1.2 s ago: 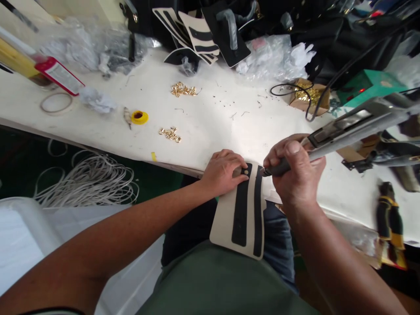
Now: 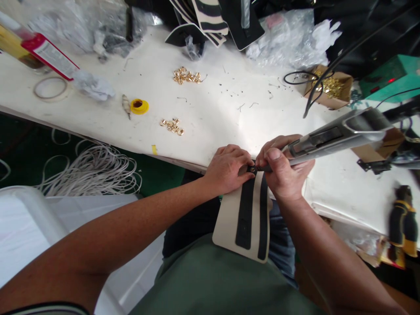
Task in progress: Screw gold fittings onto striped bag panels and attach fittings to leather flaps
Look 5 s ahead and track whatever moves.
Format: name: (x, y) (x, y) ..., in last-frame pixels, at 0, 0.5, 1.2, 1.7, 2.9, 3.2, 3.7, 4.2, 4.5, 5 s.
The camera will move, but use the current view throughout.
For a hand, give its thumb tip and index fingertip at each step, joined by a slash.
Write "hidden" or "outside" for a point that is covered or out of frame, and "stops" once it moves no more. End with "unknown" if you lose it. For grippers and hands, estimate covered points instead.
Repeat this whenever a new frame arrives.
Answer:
beige and black striped bag panel: (244, 212) (245, 211) (246, 212) (246, 212) (249, 213) (250, 211) (246, 205) (252, 202) (251, 211) (257, 207)
grey corded electric screwdriver: (325, 142) (321, 141) (330, 145) (330, 145) (324, 145) (323, 143) (343, 138) (298, 155) (308, 167) (308, 167)
left hand: (252, 175)/(253, 167) (253, 175)/(252, 167) (253, 176)/(252, 168) (254, 175)/(252, 168) (254, 175)/(252, 168) (254, 175)/(252, 167) (252, 175)/(252, 168) (251, 173)/(252, 154) (251, 180)/(255, 164) (223, 183)/(213, 170)
right hand: (268, 149)/(277, 169) (267, 152)/(275, 164) (272, 155)/(277, 161) (278, 153)/(282, 161) (272, 152)/(277, 158) (273, 150)/(276, 158) (308, 141)/(285, 157) (297, 162)/(301, 153) (285, 201)/(284, 187) (299, 229)/(286, 218)

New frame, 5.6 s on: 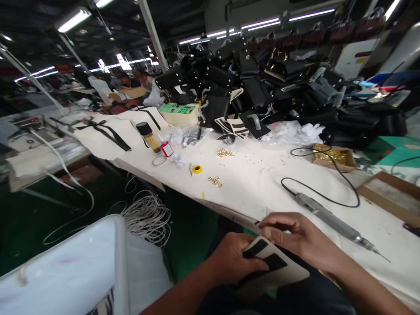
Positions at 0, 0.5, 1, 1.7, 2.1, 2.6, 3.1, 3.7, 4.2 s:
beige and black striped bag panel: (270, 267) (237, 244) (225, 249) (255, 251) (270, 258) (277, 267) (278, 271) (278, 265) (283, 274)
small gold fitting: hidden hidden hidden (257, 231) (270, 242) (275, 250) (277, 251) (276, 245) (278, 249)
left hand: (270, 270)/(264, 264) (243, 265)/(246, 260) (230, 275)/(232, 261) (238, 246)/(247, 246) (260, 255)/(263, 249) (266, 260)/(271, 255) (268, 265)/(272, 256) (270, 263)/(277, 254) (276, 273)/(278, 261)
right hand: (262, 232)/(259, 235) (220, 185)/(220, 187) (225, 191)/(227, 192) (258, 235)/(260, 237) (272, 247)/(272, 249) (281, 257)/(281, 256) (282, 260)/(281, 257) (281, 255)/(281, 239) (285, 258)/(277, 252)

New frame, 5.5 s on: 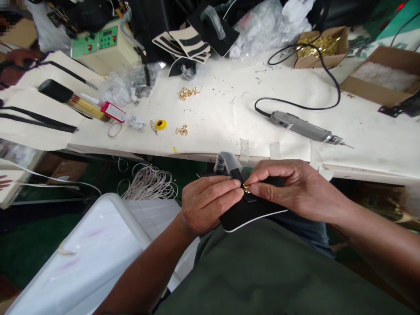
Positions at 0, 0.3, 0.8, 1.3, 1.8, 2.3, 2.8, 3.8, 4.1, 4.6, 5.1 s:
beige and black striped bag panel: (249, 208) (247, 206) (245, 203) (245, 209) (243, 186) (240, 183) (237, 181) (232, 176) stops
left hand: (237, 199)/(245, 195) (239, 197)/(246, 194) (242, 200)/(243, 193) (240, 202)/(246, 199) (249, 195)/(247, 186) unknown
right hand: (249, 191)/(247, 189) (249, 192)/(247, 192) (252, 215)/(244, 191) (259, 200)/(240, 192) (245, 193)/(232, 183) unknown

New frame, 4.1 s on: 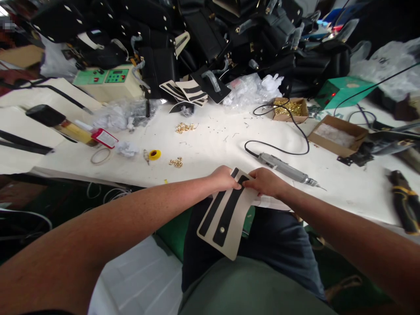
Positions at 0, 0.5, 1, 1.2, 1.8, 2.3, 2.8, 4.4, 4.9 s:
beige and black striped bag panel: (226, 214) (226, 213) (226, 213) (226, 214) (226, 205) (224, 214) (224, 214) (218, 219) (227, 216)
left hand: (241, 189)/(239, 186) (239, 188)/(235, 169) (240, 187)/(242, 182) stops
right hand: (244, 184)/(249, 188) (244, 185)/(251, 189) (244, 183)/(249, 186) (245, 182)/(248, 176) (322, 149)/(320, 146) (314, 152)/(312, 154) (280, 176)/(277, 175) unknown

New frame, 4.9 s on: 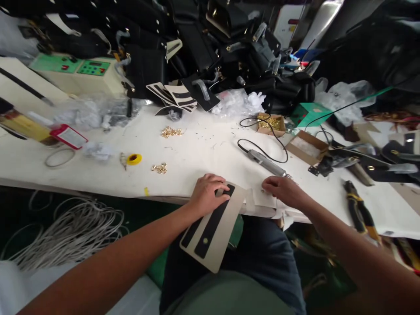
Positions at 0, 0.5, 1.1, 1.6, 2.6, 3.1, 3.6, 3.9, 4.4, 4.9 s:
right hand: (263, 184)/(263, 189) (263, 189)/(263, 192) (263, 191)/(261, 193) (265, 191)/(263, 193) (266, 188)/(268, 191) (265, 187)/(264, 187) (239, 192)/(242, 195) (229, 193)/(232, 196) stops

